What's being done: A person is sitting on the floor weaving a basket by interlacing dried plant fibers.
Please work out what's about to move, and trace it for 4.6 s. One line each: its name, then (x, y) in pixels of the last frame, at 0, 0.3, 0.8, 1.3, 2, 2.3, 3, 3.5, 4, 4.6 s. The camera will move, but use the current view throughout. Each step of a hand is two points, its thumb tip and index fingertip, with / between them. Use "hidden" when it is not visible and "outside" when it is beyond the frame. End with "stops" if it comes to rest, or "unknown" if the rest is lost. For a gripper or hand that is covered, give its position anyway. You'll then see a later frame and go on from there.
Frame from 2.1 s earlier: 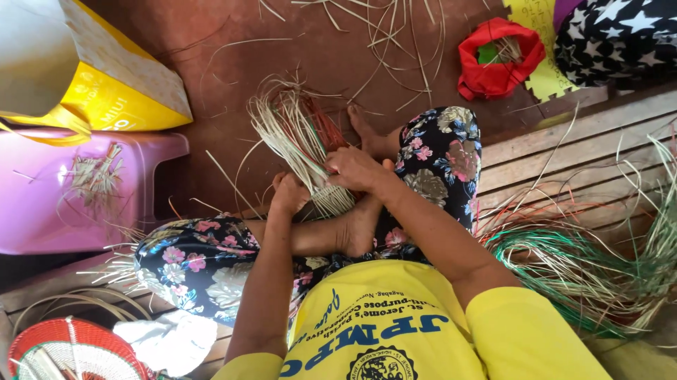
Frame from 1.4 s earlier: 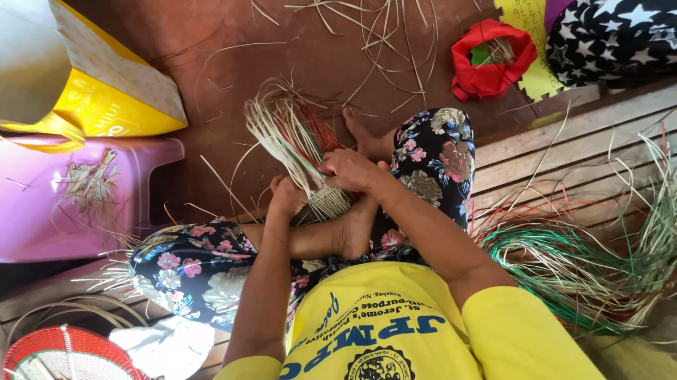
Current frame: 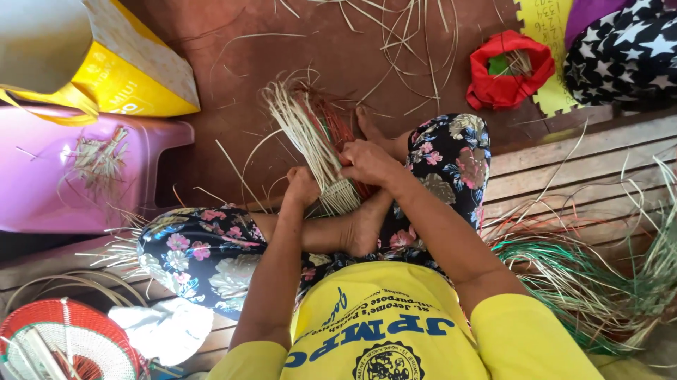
left hand: (322, 178)/(318, 183) (333, 178)/(325, 179) (329, 178)/(324, 175) (326, 175)/(321, 179) (326, 170)/(318, 173) (333, 179)/(326, 180) (334, 176)/(327, 176) (332, 176)/(322, 180) (337, 175)/(328, 178) (325, 174)/(319, 171)
right hand: (338, 177)/(351, 169) (333, 162)/(349, 160) (337, 168)/(353, 163) (342, 180)/(354, 171) (340, 181)/(352, 173) (335, 161)/(344, 159) (336, 156)/(346, 157) (341, 166)/(353, 162) (342, 173)/(351, 160) (343, 171)/(352, 164)

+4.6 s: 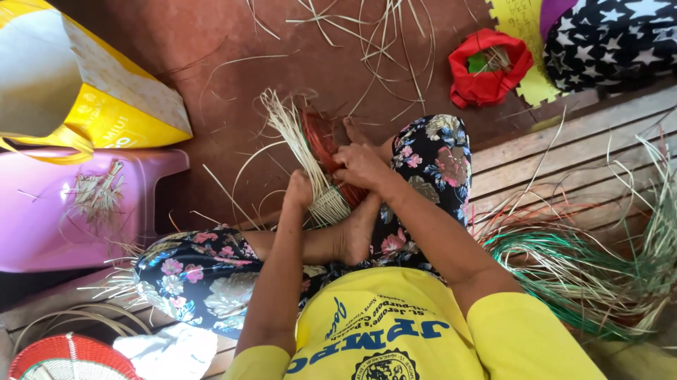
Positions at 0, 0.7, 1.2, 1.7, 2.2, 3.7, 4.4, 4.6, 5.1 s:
left hand: (316, 184)/(311, 182) (320, 183)/(317, 184) (326, 181)/(324, 184) (318, 179)/(316, 181) (326, 175)/(323, 179) (319, 182)/(315, 181) (325, 178)/(317, 180) (319, 184)/(315, 186) (329, 174)/(322, 180)
right hand: (331, 181)/(339, 172) (335, 181)/(340, 168) (332, 172)/(337, 154) (334, 180)/(338, 154) (333, 175)/(338, 141) (338, 171)/(343, 145) (341, 166)/(343, 158) (341, 174)/(343, 166) (331, 164)/(337, 151)

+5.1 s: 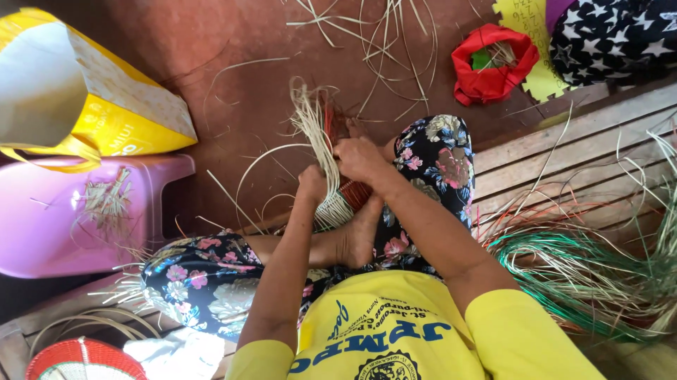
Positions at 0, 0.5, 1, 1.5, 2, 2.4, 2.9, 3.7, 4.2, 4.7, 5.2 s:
left hand: (333, 174)/(327, 180) (335, 178)/(332, 181) (337, 173)/(331, 181) (334, 175)/(336, 181) (334, 175)/(328, 181) (338, 176)/(330, 183) (340, 171)/(338, 181) (339, 171)/(338, 175) (339, 170)/(338, 173) (341, 169)/(337, 172) (342, 168)/(342, 169)
right hand: (335, 164)/(341, 151) (345, 181)/(346, 170) (343, 165)/(350, 161) (345, 181)/(352, 173) (351, 163)/(362, 164) (348, 164)/(350, 161) (352, 176)/(362, 171) (348, 173)/(355, 166) (347, 159)/(356, 159) (350, 167)/(358, 164) (353, 170)/(354, 167)

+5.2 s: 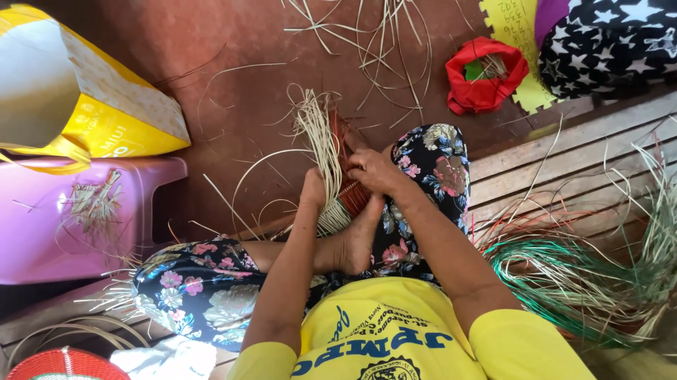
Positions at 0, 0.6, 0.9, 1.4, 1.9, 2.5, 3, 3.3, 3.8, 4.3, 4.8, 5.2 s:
left hand: (336, 174)/(336, 175) (334, 174)/(333, 178) (333, 178)/(328, 181) (331, 177)/(331, 181) (336, 181)/(337, 181) (329, 176)/(324, 183) (333, 177)/(331, 180) (332, 179)/(333, 180) (337, 175)/(339, 179) stops
right hand: (347, 176)/(349, 173) (340, 165)/(348, 164) (350, 173)/(354, 172) (347, 177)/(351, 175) (343, 159)/(342, 161) (349, 177)/(342, 169) (346, 168)/(342, 165) (348, 177)/(344, 173) (353, 170)/(351, 168) (358, 180)/(350, 158) (354, 173)/(349, 160) (352, 169)/(348, 165)

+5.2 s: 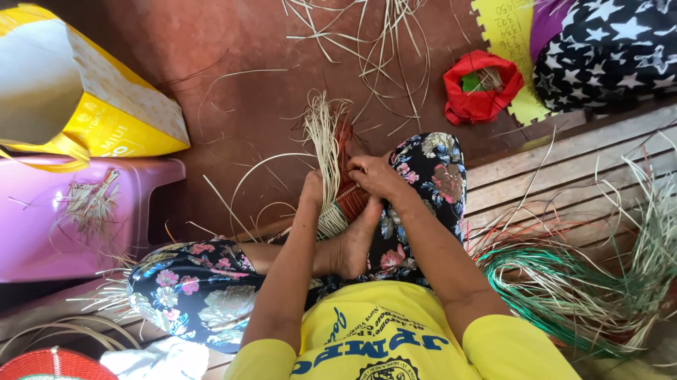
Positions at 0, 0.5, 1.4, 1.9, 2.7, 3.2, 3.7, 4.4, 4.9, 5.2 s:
partly woven cream and red fiber basket: (337, 198) (338, 202) (326, 196) (330, 193) (335, 206) (334, 210) (337, 213) (334, 209) (332, 210) (343, 214)
left hand: (337, 177)/(340, 181) (334, 179)/(336, 182) (309, 156)/(306, 145) (305, 145)/(282, 142) (341, 119)/(332, 99) (244, 96)/(242, 84) (226, 47)/(209, 23) (308, 219)/(290, 205) (296, 216)/(286, 207) (332, 198)/(337, 175)
right hand: (350, 175)/(346, 171) (351, 187)/(356, 184) (318, 195)/(339, 160) (333, 211)/(337, 195) (379, 239)/(364, 230) (466, 316)/(460, 306) (537, 339)/(534, 332) (444, 185)/(442, 170) (345, 177)/(344, 164) (357, 189)/(346, 182)

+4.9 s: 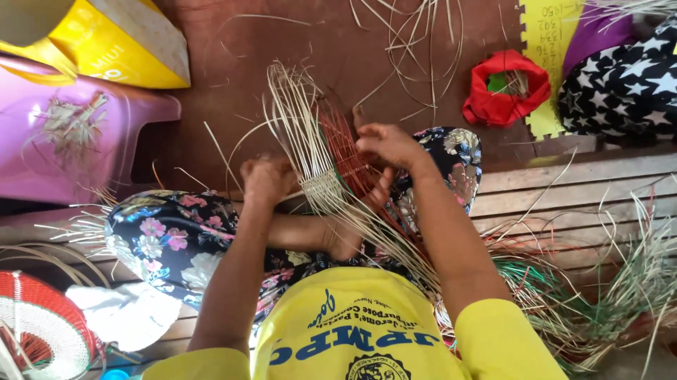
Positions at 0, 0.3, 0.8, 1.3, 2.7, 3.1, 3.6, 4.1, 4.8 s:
partly woven cream and red fiber basket: (334, 182) (347, 187) (350, 188) (346, 186) (349, 181) (346, 179) (337, 180) (333, 180) (333, 185)
left hand: (295, 180)/(285, 168) (341, 168)/(352, 146) (353, 159)/(348, 151) (357, 158)/(351, 155) (354, 155)/(347, 152) (352, 151)/(345, 148) (352, 143)/(349, 144) (363, 129)/(335, 142) (347, 148)/(340, 153)
right hand: (357, 150)/(358, 137) (366, 165)/(357, 156) (367, 163)/(364, 158) (368, 145)/(366, 141) (355, 150)/(356, 147) (359, 148)/(360, 152) (356, 150)/(355, 150) (348, 151)/(348, 147) (345, 156)/(344, 149)

